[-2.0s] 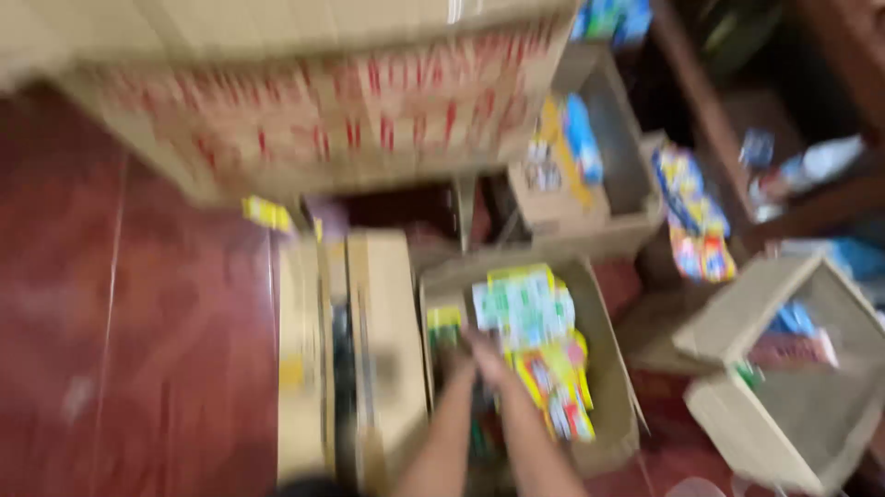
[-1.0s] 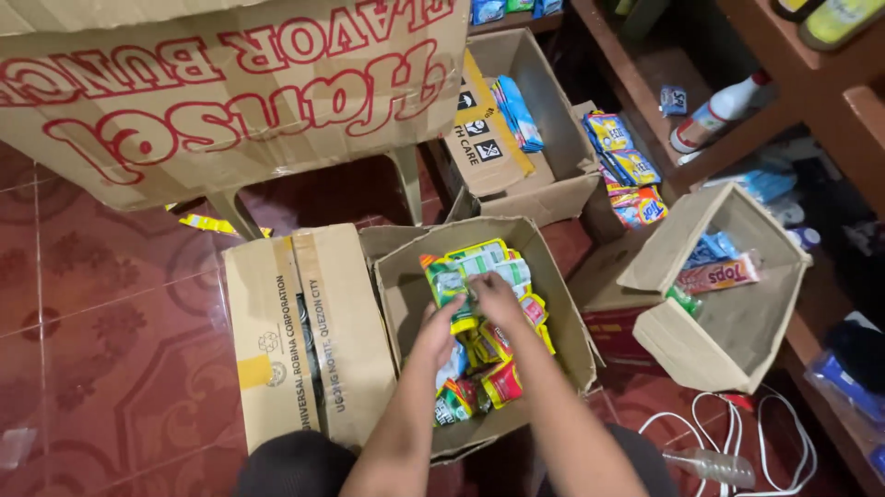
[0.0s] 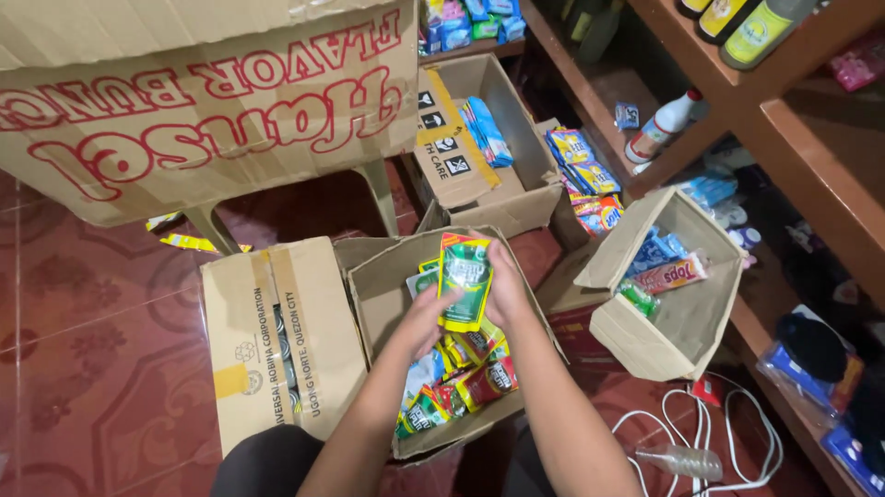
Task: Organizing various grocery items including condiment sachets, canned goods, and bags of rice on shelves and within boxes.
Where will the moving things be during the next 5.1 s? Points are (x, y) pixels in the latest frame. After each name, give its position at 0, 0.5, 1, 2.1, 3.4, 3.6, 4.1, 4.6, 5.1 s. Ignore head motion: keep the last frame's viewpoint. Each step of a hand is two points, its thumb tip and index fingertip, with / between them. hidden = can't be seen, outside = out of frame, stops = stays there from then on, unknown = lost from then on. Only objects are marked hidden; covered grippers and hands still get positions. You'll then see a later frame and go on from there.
green Datu Puti pouch: (465, 282) (443, 291) (415, 223) hidden hidden hidden hidden hidden hidden
left hand: (460, 295)/(464, 284) (392, 269)/(437, 270) (165, 50)/(374, 118) unknown
right hand: (494, 241)/(469, 235) (488, 211)/(446, 206) unknown

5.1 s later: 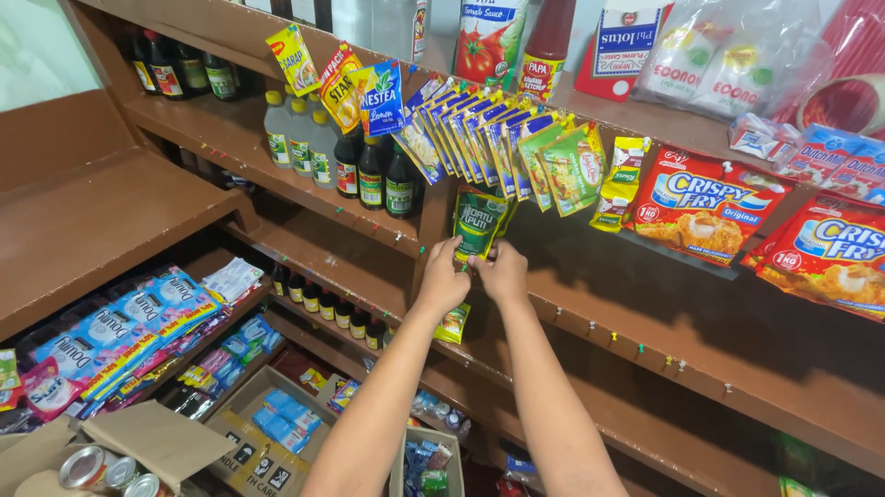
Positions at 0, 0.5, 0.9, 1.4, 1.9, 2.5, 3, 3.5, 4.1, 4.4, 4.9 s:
left hand: (461, 271)/(459, 238) (457, 298)/(452, 256) (401, 406)/(396, 375) outside/(363, 461) outside outside outside outside outside outside outside
right hand: (471, 259)/(486, 248) (478, 265)/(494, 248) (455, 392)/(459, 373) (436, 460)/(415, 447) outside outside outside outside outside outside outside

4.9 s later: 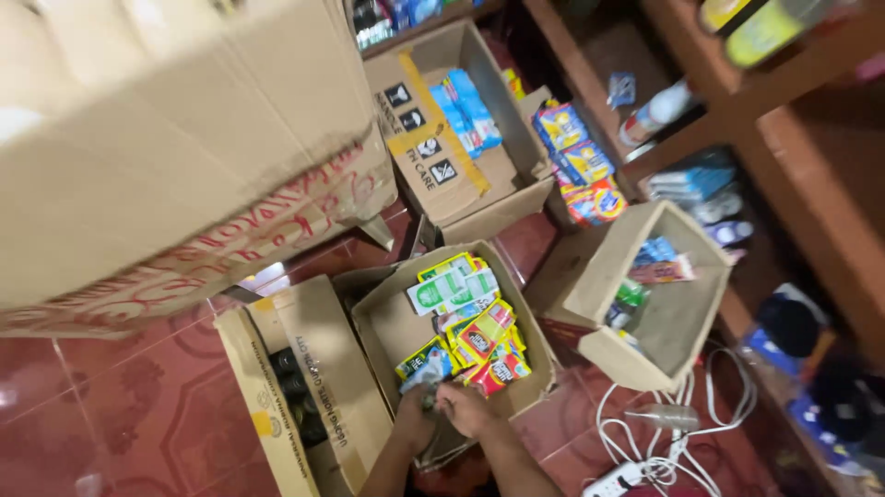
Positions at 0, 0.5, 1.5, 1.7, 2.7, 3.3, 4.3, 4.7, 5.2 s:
green Datu Puti pouch: (430, 399) outside hidden hidden hidden hidden hidden hidden hidden
left hand: (438, 412)/(427, 384) outside/(417, 484) unknown
right hand: (440, 402)/(440, 397) (408, 452)/(403, 444) unknown

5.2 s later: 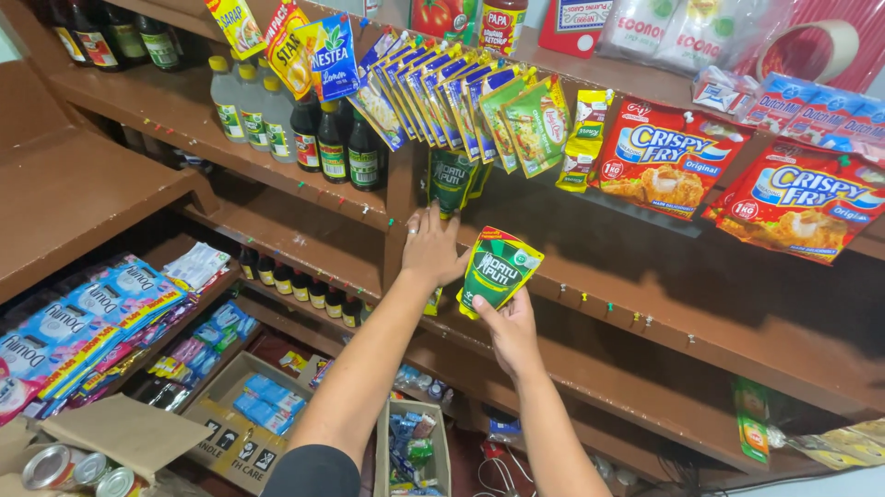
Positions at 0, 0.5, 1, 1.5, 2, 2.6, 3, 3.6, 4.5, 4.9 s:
green Datu Puti pouch: (496, 273) (500, 268) (498, 260) (450, 198) (444, 188) (447, 182) (444, 186) (441, 197) stops
left hand: (473, 248)/(452, 209) (478, 243)/(455, 205) (471, 245)/(454, 208) (413, 235)/(422, 207) (416, 239)/(421, 208) (429, 243)/(427, 203) (422, 251)/(418, 210) (387, 366)/(373, 332) outside outside
right hand: (477, 298)/(491, 273) (478, 295)/(494, 271) (476, 286)/(493, 260) (438, 221)/(451, 201) (431, 213)/(457, 198) (441, 212)/(458, 198) (448, 220)/(470, 201) (416, 334)/(427, 315) (341, 490)/(339, 477) outside

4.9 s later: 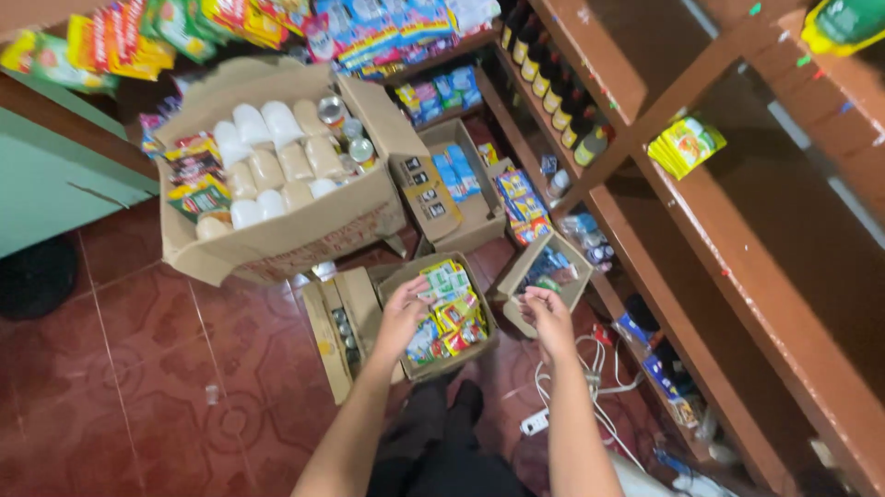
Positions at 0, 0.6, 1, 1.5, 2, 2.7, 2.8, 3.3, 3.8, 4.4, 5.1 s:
red Datu Puti pouch: hidden hidden hidden (475, 335) (459, 347) (461, 291) (481, 298) (536, 315) (568, 307) (731, 220) outside
left hand: (423, 299)/(424, 276) (422, 322)/(427, 316) (444, 340)/(449, 339) (466, 327)/(465, 329) (453, 336)/(456, 341) (462, 283)/(471, 291) (470, 290)/(473, 291) (517, 351)/(526, 321) (543, 348)/(558, 309) (696, 262)/(686, 222) outside
right hand: (530, 294)/(527, 288) (513, 334)/(509, 328) (471, 349)/(472, 345) (478, 347)/(478, 352) (470, 345)/(472, 346) (464, 308)/(476, 288) (483, 305)/(490, 287) (563, 307)/(548, 293) (626, 303)/(602, 285) (844, 213)/(794, 197) outside

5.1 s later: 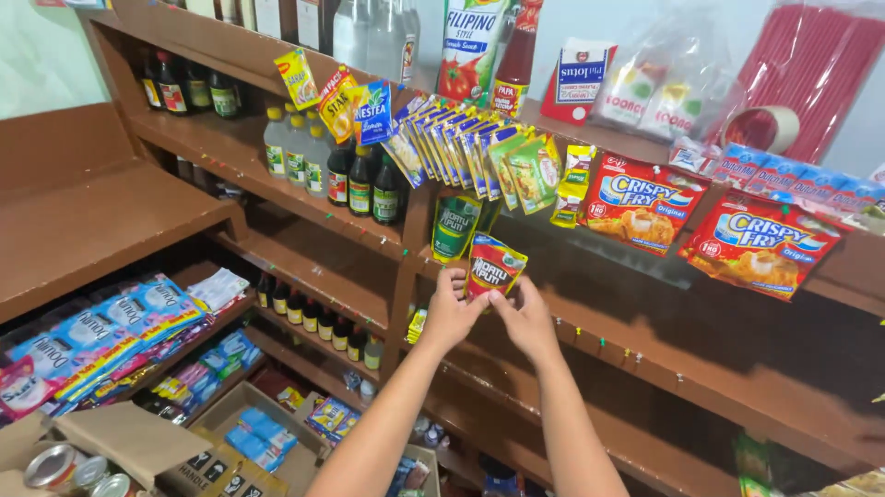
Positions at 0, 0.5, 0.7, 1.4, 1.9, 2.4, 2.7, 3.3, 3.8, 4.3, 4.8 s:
red Datu Puti pouch: (492, 271) (497, 243) (501, 237) stops
left hand: (488, 296)/(464, 272) (487, 286)/(476, 254) (486, 290)/(475, 258) (486, 300)/(474, 253) (489, 300)/(475, 251) (493, 305)/(482, 254) (497, 308)/(481, 255) (502, 304)/(485, 255) (504, 299)/(489, 252) (503, 302)/(486, 256) (440, 346)/(428, 315)
right hand: (491, 293)/(496, 282) (500, 257)/(501, 254) (495, 264)/(503, 253) (498, 270)/(513, 260) (504, 268)/(517, 260) (503, 272)/(515, 265) (502, 271)/(516, 267) (501, 272)/(509, 266) (502, 271)/(508, 264) (501, 269)/(510, 263) (500, 337)/(505, 324)

